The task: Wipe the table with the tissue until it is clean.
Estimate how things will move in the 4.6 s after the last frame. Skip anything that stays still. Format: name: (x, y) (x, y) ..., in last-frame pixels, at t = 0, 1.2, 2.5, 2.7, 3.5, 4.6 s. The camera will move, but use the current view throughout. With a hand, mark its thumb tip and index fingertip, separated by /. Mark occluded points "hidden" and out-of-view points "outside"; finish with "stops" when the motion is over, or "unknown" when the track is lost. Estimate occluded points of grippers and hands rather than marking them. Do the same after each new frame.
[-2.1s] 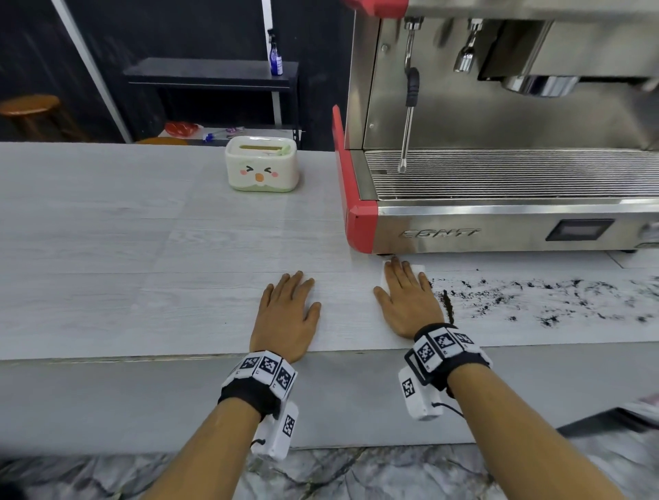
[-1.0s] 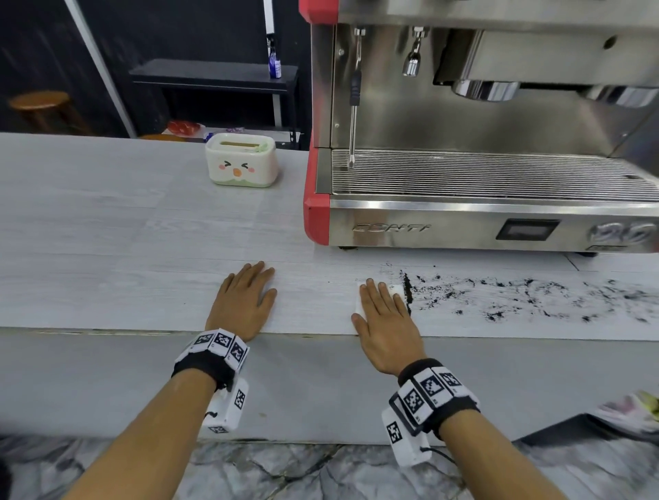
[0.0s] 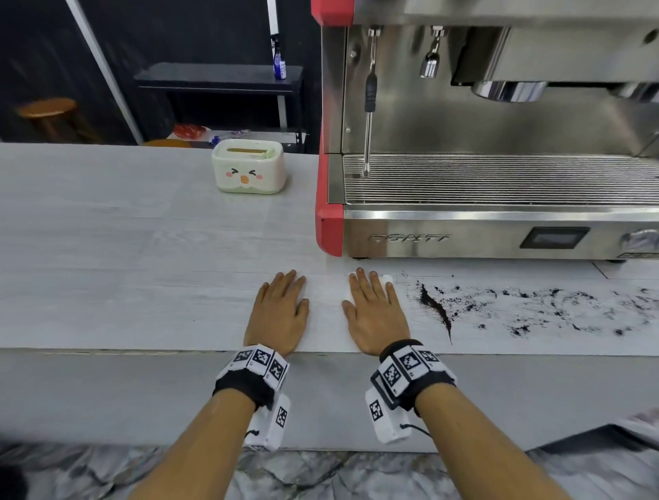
white paper tissue: (375, 287) (389, 279) (401, 302) (409, 303) (471, 298) (422, 290)
left hand: (303, 297)/(301, 274) (348, 297)/(342, 272) (352, 301)/(346, 277) (364, 306)/(357, 281) (366, 303)/(359, 281) (371, 294)/(366, 271)
right hand: (348, 300)/(354, 272) (366, 291)/(372, 264) (377, 316)/(381, 286) (392, 324)/(387, 290) (445, 307)/(447, 279) (407, 307)/(409, 275)

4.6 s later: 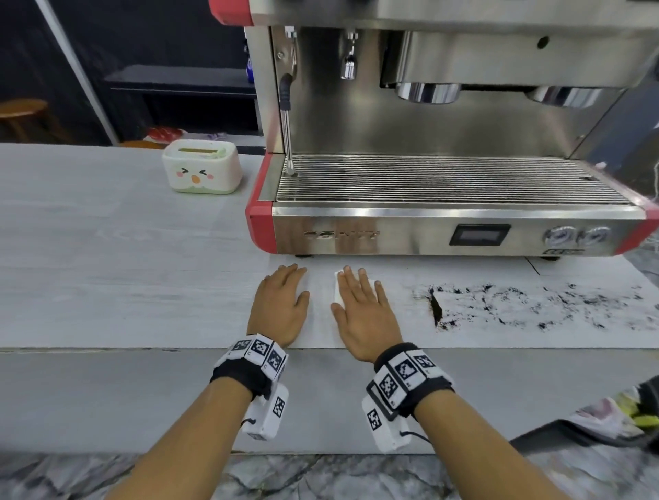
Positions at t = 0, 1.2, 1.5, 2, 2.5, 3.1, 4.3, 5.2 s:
white paper tissue: (352, 286) (422, 271) (390, 298) (436, 299) (446, 298) (465, 305) (447, 275) (454, 303)
left hand: (303, 291)/(302, 268) (292, 294)/(294, 275) (340, 299)/(338, 275) (353, 301)/(345, 278) (354, 301)/(345, 279) (350, 301)/(345, 279) (374, 293)/(370, 271) (375, 294)/(369, 275)
right hand: (336, 302)/(342, 271) (401, 280)/(411, 258) (370, 315)/(368, 284) (420, 316)/(411, 285) (423, 306)/(423, 276) (443, 316)/(446, 288) (426, 281)/(431, 258) (441, 320)/(432, 287)

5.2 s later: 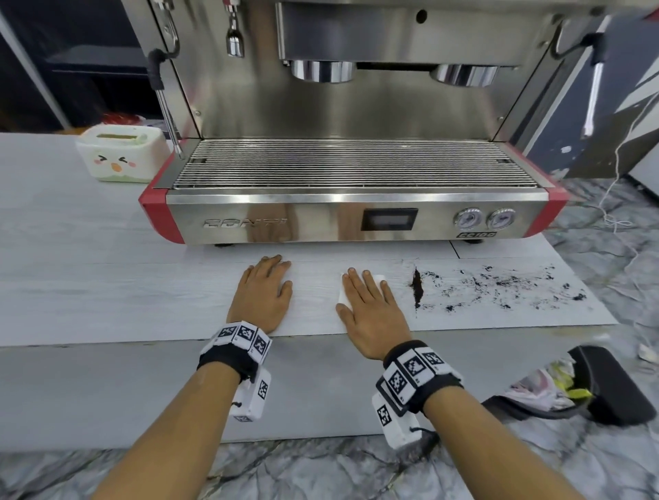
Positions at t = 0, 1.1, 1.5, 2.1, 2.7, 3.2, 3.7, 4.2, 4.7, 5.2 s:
white paper tissue: (362, 289) (368, 268) (405, 259) (350, 273) (392, 258) (414, 259) (396, 279) (449, 282) (413, 268) (426, 260)
left hand: (287, 282)/(287, 263) (331, 277)/(327, 257) (331, 275)/(327, 254) (316, 275)/(319, 253) (320, 276)/(320, 257) (323, 277)/(322, 258) (325, 279)/(323, 260) (331, 281)/(333, 261) (369, 277)/(365, 254) (370, 277)/(362, 256)
right hand: (343, 306)/(346, 274) (349, 281)/(350, 255) (384, 269)/(389, 245) (334, 290)/(333, 259) (373, 268)/(378, 244) (394, 267)/(405, 242) (375, 292)/(379, 264) (436, 298)/(427, 269) (395, 283)/(397, 254) (406, 269)/(407, 246)

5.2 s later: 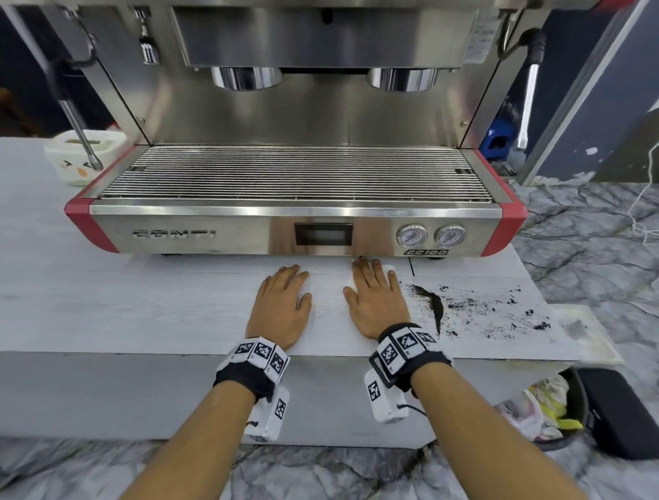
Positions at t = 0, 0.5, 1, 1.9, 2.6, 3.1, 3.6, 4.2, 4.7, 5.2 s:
white paper tissue: (374, 277) (396, 277) (358, 304) (436, 295) (405, 276) (440, 278) (400, 309) (465, 305) (451, 297) (435, 281)
left hand: (306, 294)/(306, 271) (307, 293)/(306, 272) (306, 294)/(306, 272) (308, 295)/(306, 273) (305, 293)/(305, 272) (307, 294)/(306, 274) (348, 310)/(348, 282) (409, 314)/(405, 286) (409, 312)/(404, 287) (397, 302)/(389, 279)
right hand: (350, 286)/(357, 260) (374, 287)/(384, 260) (336, 321)/(340, 286) (416, 305)/(426, 277) (385, 287)/(392, 261) (421, 287)/(435, 262) (381, 328)/(383, 291) (441, 318)/(444, 287) (431, 311)/(432, 278) (417, 291)/(420, 264)

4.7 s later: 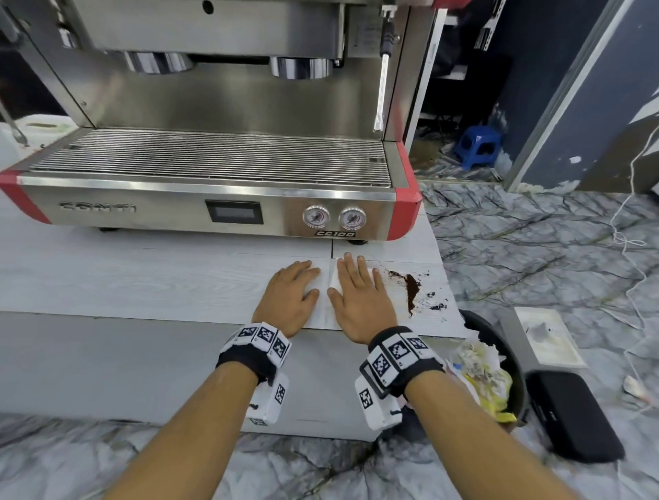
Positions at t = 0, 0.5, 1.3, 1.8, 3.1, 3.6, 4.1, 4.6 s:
white paper tissue: (354, 275) (349, 262) (337, 281) (375, 289) (400, 290) (437, 281) (438, 263) (378, 268)
left hand: (315, 288)/(316, 266) (304, 278)/(305, 259) (302, 278)/(305, 258) (302, 278)/(304, 258) (335, 283)/(335, 260) stops
right hand: (332, 287)/(341, 258) (329, 270)/(339, 246) (313, 293)/(324, 266) (351, 303)/(359, 273) (378, 306)/(382, 276) (419, 294)/(424, 267) (424, 269)/(435, 243) (357, 282)/(360, 256)

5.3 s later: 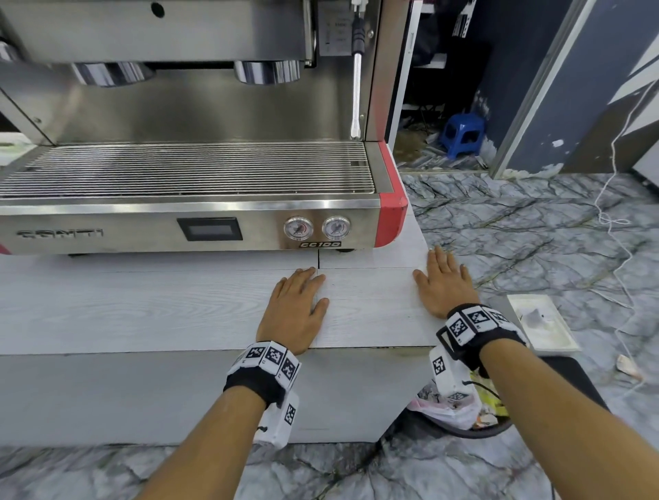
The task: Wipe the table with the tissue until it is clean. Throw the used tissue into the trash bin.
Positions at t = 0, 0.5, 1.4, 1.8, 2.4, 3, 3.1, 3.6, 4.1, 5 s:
white paper tissue: (439, 267) (379, 291) (443, 270) (368, 278) (428, 263) (441, 272) (432, 274) (456, 276) (505, 265) (486, 316)
left hand: (323, 295)/(322, 271) (323, 296)/(322, 271) (325, 297)/(323, 272) (329, 299)/(324, 275) (327, 298)/(325, 274) (352, 288)/(353, 266) (375, 279)/(375, 259) (452, 263)/(452, 247) (500, 255)/(503, 246) (473, 311)/(471, 316)
right hand: (419, 271)/(433, 252) (356, 303)/(363, 274) (424, 279)/(434, 252) (354, 293)/(352, 265) (412, 272)/(420, 249) (429, 274)/(435, 243) (420, 277)/(423, 243) (449, 293)/(450, 240) (517, 254)/(507, 255) (496, 312)/(497, 309)

